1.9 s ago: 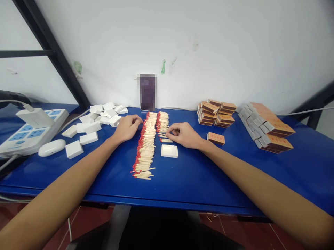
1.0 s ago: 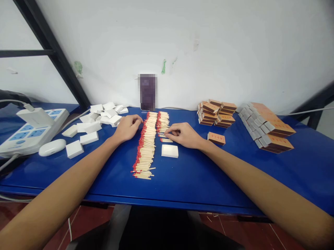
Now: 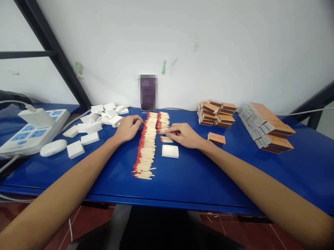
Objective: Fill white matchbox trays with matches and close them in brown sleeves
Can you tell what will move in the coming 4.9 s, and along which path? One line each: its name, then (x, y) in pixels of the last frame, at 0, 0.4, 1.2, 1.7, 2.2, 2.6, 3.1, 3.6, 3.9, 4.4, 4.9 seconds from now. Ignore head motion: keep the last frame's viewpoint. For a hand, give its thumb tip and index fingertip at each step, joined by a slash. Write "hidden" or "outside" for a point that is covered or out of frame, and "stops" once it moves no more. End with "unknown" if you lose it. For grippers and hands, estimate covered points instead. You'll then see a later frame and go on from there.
right hand: (168, 134)/(165, 137) (170, 133)/(167, 136) (169, 134)/(166, 137) (168, 136)/(165, 137) (167, 137)/(165, 138) (166, 141)/(165, 138) stops

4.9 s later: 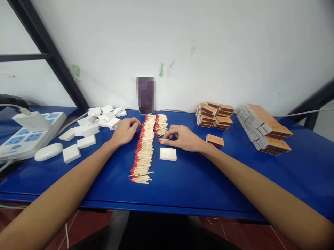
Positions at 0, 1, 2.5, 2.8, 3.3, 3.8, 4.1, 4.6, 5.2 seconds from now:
small bunch of red-tipped matches: (164, 141) (166, 141) (169, 140) (169, 142) (167, 149) (167, 155) stops
left hand: (137, 123)/(140, 126) (137, 123)/(140, 126) (138, 123)/(141, 126) (138, 123)/(141, 127) (138, 123)/(141, 126) (138, 120)/(141, 123) (163, 149)/(159, 145) (166, 159)/(165, 150) (165, 160)/(161, 148)
right hand: (163, 142)/(163, 141) (165, 142)/(162, 143) (171, 142)/(168, 143) (168, 145)/(167, 147) (167, 152)/(165, 155) (169, 138)/(171, 143) (167, 140)/(183, 146) (167, 143)/(176, 149) (169, 140)/(170, 144)

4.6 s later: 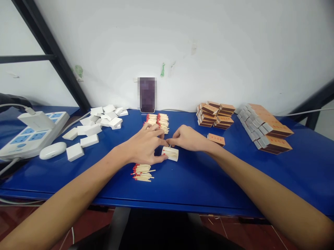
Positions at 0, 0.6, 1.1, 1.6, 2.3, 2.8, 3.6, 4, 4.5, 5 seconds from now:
few loose red-tipped matches: (170, 144) (171, 142) (171, 142) (171, 141) (171, 142) (173, 143) (173, 151) (169, 153) hidden hidden
left hand: (168, 158)/(167, 148) (167, 158)/(163, 147) (166, 158)/(165, 148) (169, 170)/(161, 154) (171, 161)/(173, 159) (173, 162)/(174, 156) (168, 162)/(160, 151) (170, 162)/(161, 151) (169, 161)/(158, 150) (171, 163)/(164, 152)
right hand: (168, 142)/(178, 148) (171, 139)/(172, 143) (171, 147)/(172, 150) (169, 142)/(171, 142) (170, 142)/(172, 142) (174, 144)/(175, 145) (177, 154)/(177, 156) (171, 155)/(172, 157) (170, 152)/(170, 150) (174, 162)/(169, 156)

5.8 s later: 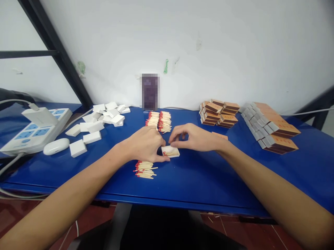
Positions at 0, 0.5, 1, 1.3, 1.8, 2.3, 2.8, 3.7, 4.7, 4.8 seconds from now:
right hand: (171, 146)/(169, 146) (167, 133)/(164, 132) (169, 135)/(167, 137) (170, 135)/(169, 137) (170, 135)/(168, 136) (170, 136)/(168, 137) (170, 136)/(168, 138) (169, 134)/(162, 134) (171, 134)/(165, 136) (171, 134)/(165, 136)

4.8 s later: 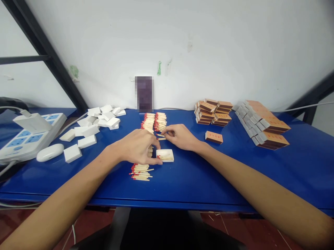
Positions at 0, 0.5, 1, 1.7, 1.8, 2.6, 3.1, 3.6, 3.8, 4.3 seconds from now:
left hand: (162, 163)/(157, 152) (162, 163)/(158, 153) (162, 163)/(157, 153) (164, 164)/(159, 151) (165, 160)/(161, 149) (133, 111)/(137, 126) stops

